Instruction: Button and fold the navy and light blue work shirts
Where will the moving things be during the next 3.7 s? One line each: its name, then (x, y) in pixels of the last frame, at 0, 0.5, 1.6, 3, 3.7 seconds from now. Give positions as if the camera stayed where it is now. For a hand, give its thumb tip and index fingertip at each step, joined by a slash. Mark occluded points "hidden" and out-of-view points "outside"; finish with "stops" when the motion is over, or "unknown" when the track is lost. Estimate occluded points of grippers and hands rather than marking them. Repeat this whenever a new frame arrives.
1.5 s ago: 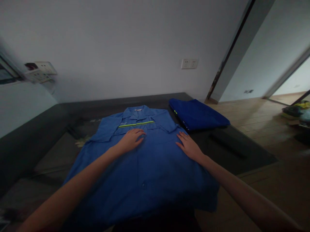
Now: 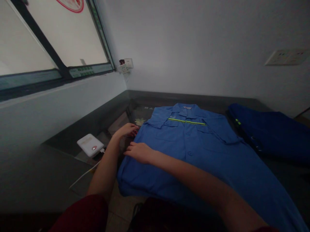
light blue work shirt: (186, 148) (190, 147) (214, 154) (223, 167) (227, 174)
left hand: (140, 127)/(139, 131) (147, 118)/(146, 120) (183, 102)/(182, 99) (238, 139)/(245, 141) (258, 141)/(253, 140)
right hand: (131, 153)/(127, 156) (136, 159)/(133, 161) (214, 178)/(212, 184) outside/(293, 215) outside

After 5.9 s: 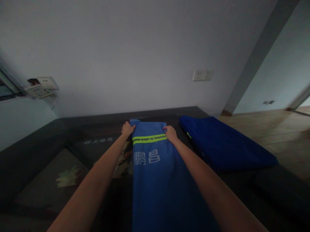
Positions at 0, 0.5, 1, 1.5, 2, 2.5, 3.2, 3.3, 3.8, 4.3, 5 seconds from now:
light blue work shirt: (160, 169) (164, 175) (167, 182) (167, 177) (169, 182) (169, 184) (169, 182) (169, 181) (167, 182) (172, 183) (175, 218)
left hand: (135, 125)/(130, 122) (158, 156)/(158, 146) (159, 156)/(160, 146) (188, 159)/(186, 148) (189, 163)/(190, 152) (188, 162)/(189, 151) (186, 158)/(184, 146) (186, 158)/(184, 147) (186, 159)/(184, 148) (181, 154)/(181, 149) outside
right hand: (166, 131)/(163, 129) (164, 150)/(165, 141) (168, 145)/(170, 139) (169, 128)/(171, 130) (167, 129)/(169, 131) (171, 133)/(172, 135) (171, 131)/(171, 126) (167, 129)/(167, 124) (159, 129)/(160, 125) (163, 131)/(161, 127) outside

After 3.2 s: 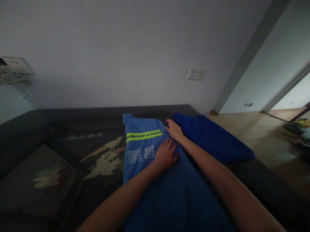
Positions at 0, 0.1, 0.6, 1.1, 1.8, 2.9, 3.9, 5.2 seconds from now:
light blue work shirt: (161, 177) (160, 176) (159, 178) (165, 172) (158, 179) (155, 181) (158, 179) (157, 182)
left hand: (178, 154)/(177, 143) (178, 154)/(176, 144) (178, 155)/(176, 144) (174, 151)/(174, 145) outside unknown
right hand: (164, 127)/(165, 123) (161, 126)/(160, 121) (152, 126)/(153, 122) (157, 128)/(155, 123) outside outside outside outside

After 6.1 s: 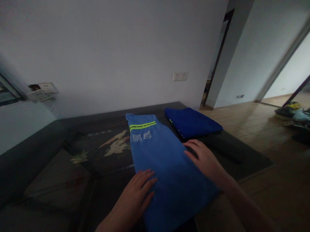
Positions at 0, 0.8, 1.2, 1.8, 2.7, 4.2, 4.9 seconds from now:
light blue work shirt: (159, 156) (159, 152) (159, 152) (159, 152) (159, 152) (151, 148) (151, 147)
left hand: (151, 193)/(160, 181) (159, 201)/(170, 184) (150, 172)/(156, 161) (151, 176)/(159, 163) (138, 131)/(136, 127) (130, 116)/(130, 113) (132, 118)/(131, 114)
right hand: (186, 149)/(183, 144) (172, 138)/(171, 134) (170, 134)/(167, 128) (161, 135)/(161, 129) (161, 135)/(160, 129) (134, 113)/(133, 111) (132, 114)/(133, 116)

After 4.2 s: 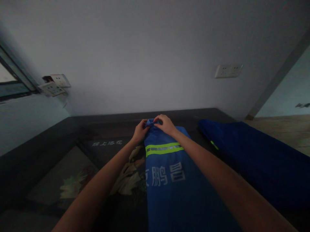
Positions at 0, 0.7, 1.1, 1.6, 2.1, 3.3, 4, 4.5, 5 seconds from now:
left hand: (149, 127)/(149, 122) (152, 131)/(150, 125) (150, 131)/(151, 129) (144, 130)/(148, 126) (147, 123)/(148, 120) (152, 119)/(155, 121) (150, 120)/(148, 119) stops
right hand: (155, 124)/(154, 122) (152, 126)/(154, 129) (152, 129)/(154, 128) (151, 129)/(151, 126) (152, 133)/(148, 128) (156, 124)/(153, 121) (156, 121)/(155, 118) (156, 118)/(154, 117) (158, 119)/(157, 114)

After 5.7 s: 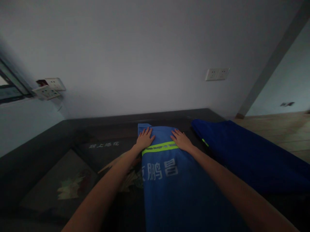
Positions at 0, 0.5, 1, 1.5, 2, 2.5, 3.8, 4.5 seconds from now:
left hand: (155, 136)/(152, 129) (151, 134)/(154, 131) (161, 156)/(162, 146) (165, 166)/(167, 160) outside/(199, 230) outside unknown
right hand: (171, 137)/(172, 132) (172, 133)/(171, 129) (172, 153)/(170, 143) (179, 154)/(175, 147) (208, 207)/(197, 187) outside/(206, 209) unknown

